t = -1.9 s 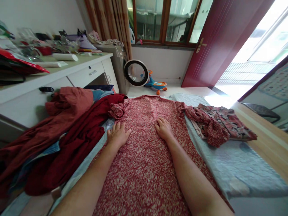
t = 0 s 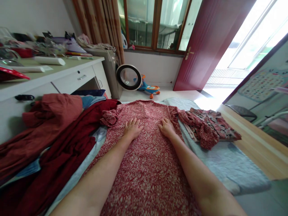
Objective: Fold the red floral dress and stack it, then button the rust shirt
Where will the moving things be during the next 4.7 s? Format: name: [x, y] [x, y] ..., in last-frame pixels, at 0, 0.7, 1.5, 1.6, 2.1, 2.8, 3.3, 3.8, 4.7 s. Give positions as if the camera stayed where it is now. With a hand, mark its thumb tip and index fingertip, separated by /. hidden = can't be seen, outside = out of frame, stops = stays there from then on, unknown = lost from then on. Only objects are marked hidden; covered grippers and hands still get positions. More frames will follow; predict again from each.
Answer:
red floral dress: [143, 153] [143, 153] [140, 157] [140, 156] [140, 154] [140, 154] [141, 155] [142, 156] [131, 155]
left hand: [142, 126]/[139, 120] [158, 150]/[157, 139] [168, 145]/[159, 135] [170, 147]/[161, 133] [164, 144]/[162, 134] [162, 144]/[158, 135] [163, 134]/[162, 127] [146, 124]/[147, 116] [109, 131]/[108, 125]
right hand: [159, 124]/[160, 121] [196, 147]/[198, 140] [179, 160]/[173, 153] [190, 161]/[185, 155] [195, 164]/[189, 159] [192, 165]/[189, 160] [203, 187]/[198, 179] [186, 188]/[181, 180] [169, 203]/[165, 201]

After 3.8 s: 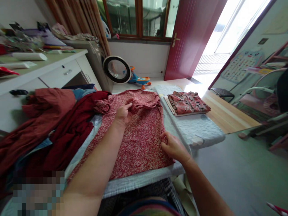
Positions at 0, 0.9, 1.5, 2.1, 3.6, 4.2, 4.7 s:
red floral dress: [132, 130] [125, 131] [125, 130] [125, 130] [126, 132] [130, 134] [131, 132]
left hand: [132, 104]/[133, 98] [103, 113]/[101, 109] [152, 140]/[151, 128] [144, 151]/[151, 145] [133, 134]/[135, 130] [134, 114]/[135, 112] [136, 108]/[138, 108]
right hand: [164, 144]/[161, 140] [153, 154]/[150, 153] [165, 149]/[162, 150] [163, 154]/[159, 154] [155, 130]/[154, 132] [152, 102]/[150, 102] [153, 104]/[150, 103]

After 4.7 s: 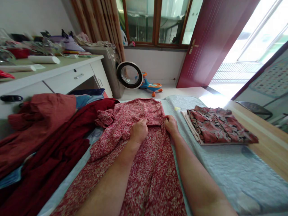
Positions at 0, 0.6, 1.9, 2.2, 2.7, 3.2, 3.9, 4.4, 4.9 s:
red floral dress: [136, 153] [136, 152] [136, 153] [136, 153] [136, 154] [136, 154] [136, 151] [136, 150] [135, 147]
left hand: [145, 125]/[148, 125] [142, 121]/[143, 115] [152, 119]/[153, 118] [159, 128]/[151, 111] [153, 126]/[154, 122] [154, 125]/[155, 122] [137, 117]/[137, 115] [136, 115]/[138, 112] [153, 122]/[155, 120]
right hand: [167, 120]/[163, 118] [163, 119]/[160, 117] [159, 122]/[159, 120] [159, 122]/[159, 120] [160, 122]/[159, 120] [159, 122]/[159, 119] [159, 122]/[159, 118] [159, 120]/[157, 116] [158, 122]/[156, 118]

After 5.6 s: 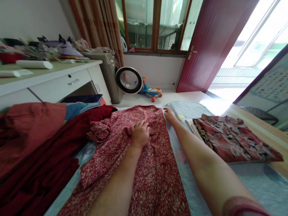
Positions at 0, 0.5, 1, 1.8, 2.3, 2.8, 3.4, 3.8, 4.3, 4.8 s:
red floral dress: [134, 159] [133, 158] [133, 157] [134, 157] [134, 160] [134, 163] [134, 170] [132, 174] [127, 173] [127, 173]
left hand: [148, 128]/[149, 126] [139, 128]/[139, 125] [141, 125]/[139, 126] [143, 129]/[144, 128] [154, 131]/[156, 128] [160, 140]/[160, 134] [158, 140]/[160, 134] [158, 140]/[160, 134] [171, 170]/[176, 162] [186, 213]/[186, 194]

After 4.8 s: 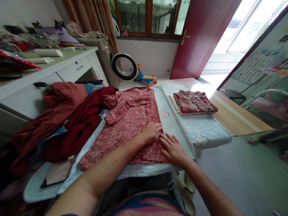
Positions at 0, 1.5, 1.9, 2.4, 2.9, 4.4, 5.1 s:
left hand: [161, 132]/[163, 128] [165, 160]/[165, 141] [165, 161]/[165, 141] [160, 149]/[162, 140] [159, 151]/[161, 140] stops
right hand: [161, 150]/[158, 138] [173, 158]/[163, 156] [176, 154]/[168, 156] [169, 146]/[163, 147] [171, 145]/[163, 143] [164, 129]/[158, 129] [164, 129]/[158, 129]

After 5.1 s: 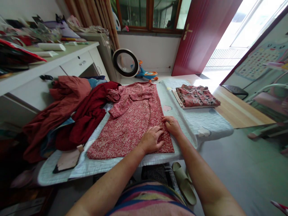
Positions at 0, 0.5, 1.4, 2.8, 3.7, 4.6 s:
right hand: [167, 122]/[161, 121] [167, 122]/[161, 121] [167, 122]/[161, 121] [167, 122]/[162, 121] [167, 122]/[162, 121] [160, 122]/[157, 117]

